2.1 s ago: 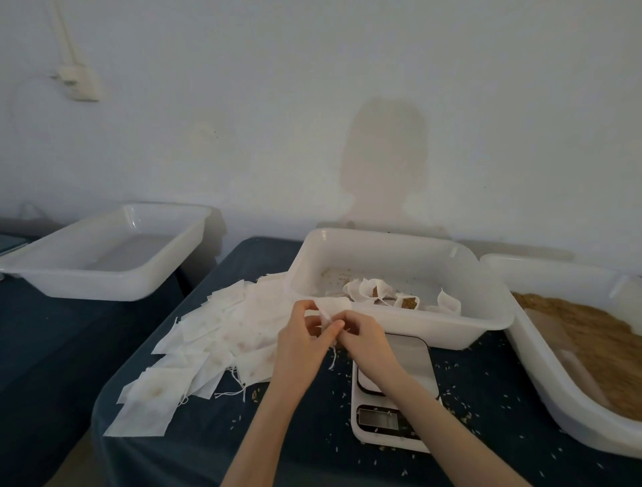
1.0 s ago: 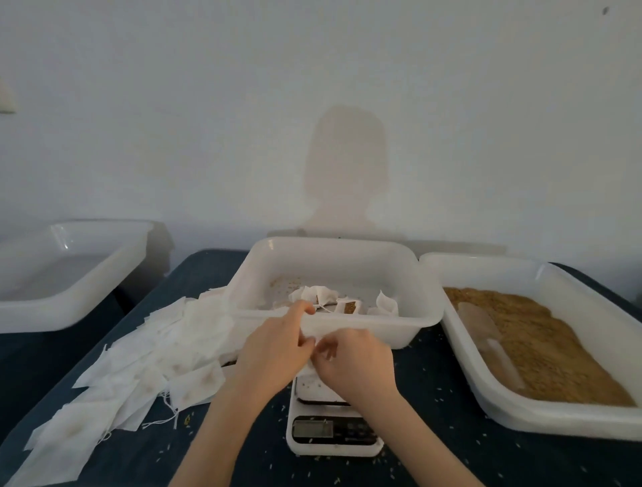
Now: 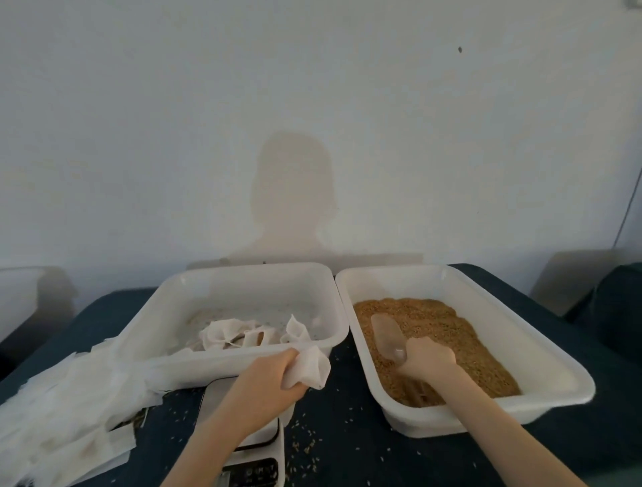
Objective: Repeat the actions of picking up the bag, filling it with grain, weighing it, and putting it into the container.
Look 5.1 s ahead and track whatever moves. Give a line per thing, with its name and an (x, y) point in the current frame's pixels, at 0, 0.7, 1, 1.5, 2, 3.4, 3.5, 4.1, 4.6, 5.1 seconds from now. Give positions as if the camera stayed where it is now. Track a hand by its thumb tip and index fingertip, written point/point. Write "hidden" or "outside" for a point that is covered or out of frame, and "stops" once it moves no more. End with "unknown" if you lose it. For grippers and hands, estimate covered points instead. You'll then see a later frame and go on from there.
white drawstring filter bag: (305, 374) (311, 382) (308, 382) (279, 367) (252, 365) (262, 380) (264, 380) (264, 377) (248, 393) (240, 397)
clear plastic scoop: (394, 347) (403, 346) (394, 332) (347, 310) (316, 352) (285, 329) (283, 329) (373, 294) (378, 336) (391, 354)
left hand: (311, 376)/(301, 378) (321, 389)/(308, 390) (316, 388)/(306, 389) (287, 377)/(282, 367) (262, 371)/(254, 359) (283, 376)/(263, 374) (285, 373)/(263, 372) (257, 359)/(261, 358) (232, 401)/(241, 390) (174, 402)/(187, 395)
right hand: (396, 365)/(407, 364) (421, 346)/(421, 351) (416, 339)/(414, 347) (374, 325)/(366, 309) (356, 345)/(335, 335) (315, 294)/(297, 307) (310, 302)/(295, 320) (396, 314)/(402, 322) (372, 334)/(378, 344) (302, 392)/(306, 409)

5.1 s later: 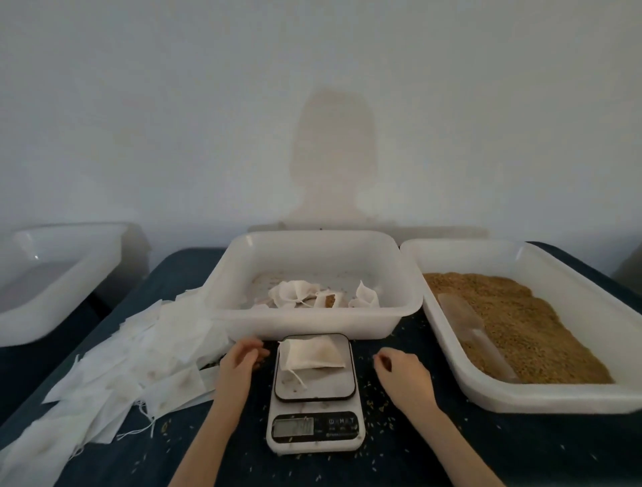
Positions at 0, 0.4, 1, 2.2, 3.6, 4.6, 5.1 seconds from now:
white drawstring filter bag: (313, 353) (313, 353) (313, 353) (340, 297) stops
white drawstring filter bag: (175, 391) (175, 391) (175, 391) (175, 391) (190, 346) (210, 347) (230, 355)
left hand: (254, 352)/(266, 347) (262, 358)/(273, 356) (262, 359)/(273, 357) (264, 361)/(276, 360) (180, 335)/(186, 331) (186, 343)/(182, 339) (231, 337)/(238, 335)
right hand: (372, 355)/(376, 372) (372, 361)/(371, 371) (373, 357)/(368, 363) (342, 287)/(337, 293) (241, 356)/(234, 342) (244, 337)/(242, 335) (228, 332)/(237, 357)

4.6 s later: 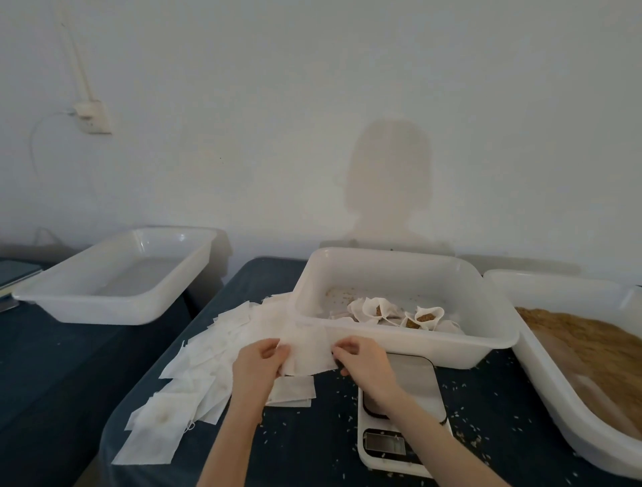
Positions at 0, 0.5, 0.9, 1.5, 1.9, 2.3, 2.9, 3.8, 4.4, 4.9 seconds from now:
white drawstring filter bag: (306, 350) (331, 361) (343, 366) (353, 364) (373, 370) (407, 359) (453, 363) (479, 383) (475, 384) (449, 357)
clear plastic scoop: (579, 378) (579, 378) (579, 378) (579, 378) (579, 378) (579, 378) (578, 363) (603, 381) (593, 354) (545, 341)
left hand: (285, 344)/(284, 340) (331, 344)/(337, 344) (347, 342)/(342, 337) (341, 339)/(339, 331) (379, 348)/(378, 331) (429, 383)/(426, 342) (460, 378)/(447, 371) (484, 396)/(473, 391) (478, 397)/(473, 391) (453, 372)/(445, 366)
right hand: (335, 346)/(331, 344) (329, 339)/(336, 365) (344, 340)/(341, 359) (356, 351)/(359, 361) (370, 361)/(374, 375) (414, 363)/(413, 362) (577, 384)/(589, 385) (634, 387)/(632, 389) (614, 376)/(615, 382) (603, 374)/(583, 357)

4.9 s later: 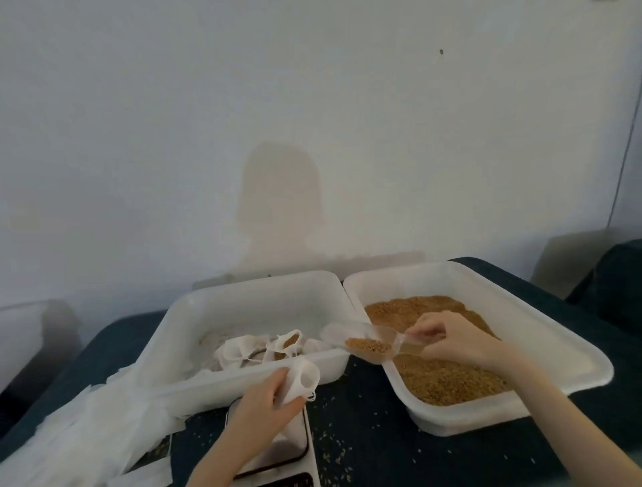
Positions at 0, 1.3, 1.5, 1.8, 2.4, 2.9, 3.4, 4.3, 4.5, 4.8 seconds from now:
white drawstring filter bag: (298, 384) (297, 384) (294, 384) (299, 380) (318, 384) stops
clear plastic scoop: (369, 341) (327, 344) (328, 346) (350, 349) (450, 359) (439, 344) (436, 360) (392, 339) (373, 360) (361, 366)
left hand: (306, 396)/(297, 394) (323, 391)/(300, 390) (318, 386)/(294, 366) (322, 386)/(301, 367) (343, 397)/(326, 373) (336, 398)/(319, 374) (339, 399)/(321, 375) (340, 398)/(323, 379) (340, 396)/(322, 381) (340, 397)/(327, 377)
right hand: (416, 355)/(400, 345) (353, 299)/(331, 311) (363, 305)/(334, 310) (413, 331)/(375, 317) (487, 347)/(471, 337) (485, 339)/(460, 329) (474, 350)/(450, 341) (438, 333)/(416, 319) (420, 342)/(396, 330) (403, 343)/(380, 331)

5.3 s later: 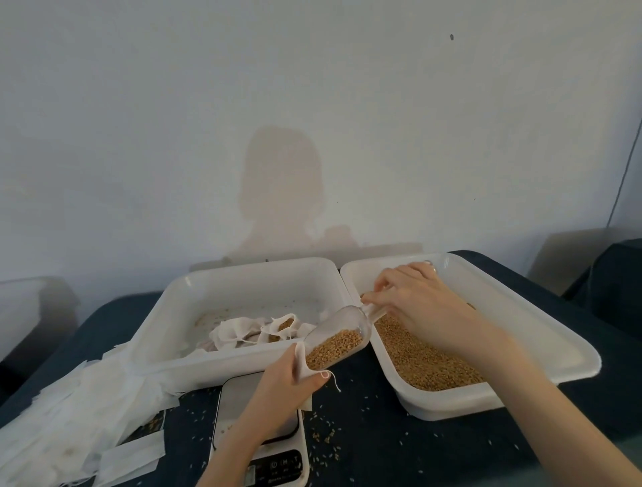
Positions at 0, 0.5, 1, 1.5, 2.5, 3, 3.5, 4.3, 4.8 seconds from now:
white drawstring filter bag: (305, 370) (303, 369) (304, 364) (285, 377) (258, 397) (258, 397) (244, 401) (296, 301) (306, 323)
clear plastic scoop: (342, 335) (346, 342) (360, 329) (411, 345) (413, 354) stops
left hand: (326, 371)/(312, 361) (323, 365)/(319, 351) (319, 352)/(312, 352) (293, 359)/(290, 366) (189, 409)/(196, 402) (194, 416)/(201, 410) stops
right hand: (387, 297)/(355, 289) (395, 319)/(372, 311) (404, 328)/(389, 315) (427, 343)/(435, 346) (308, 395)/(297, 401) (310, 397)/(300, 400) (202, 439)/(206, 389) (295, 272)/(287, 270) (298, 314)/(297, 320)

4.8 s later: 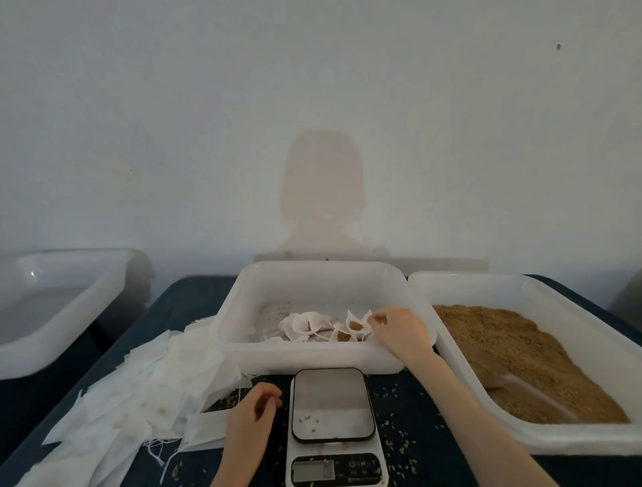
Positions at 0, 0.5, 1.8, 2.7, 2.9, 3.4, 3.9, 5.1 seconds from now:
white drawstring filter bag: (208, 427) (214, 418) (272, 377) (276, 366) (282, 384) (303, 375) (305, 385) (363, 376)
left hand: (271, 402)/(281, 400) (227, 416)/(232, 412) (248, 358)/(256, 353) (264, 365)/(259, 363) (272, 365)/(267, 362) (294, 363)/(288, 358) (302, 365)/(298, 356) (379, 380)/(380, 369)
right hand: (374, 317)/(371, 323) (345, 324)/(341, 329) (293, 372)/(293, 378) (288, 372)/(290, 371) (301, 374)/(285, 381) (311, 354)/(296, 360) (306, 372)/(323, 397) (490, 338)/(480, 332)

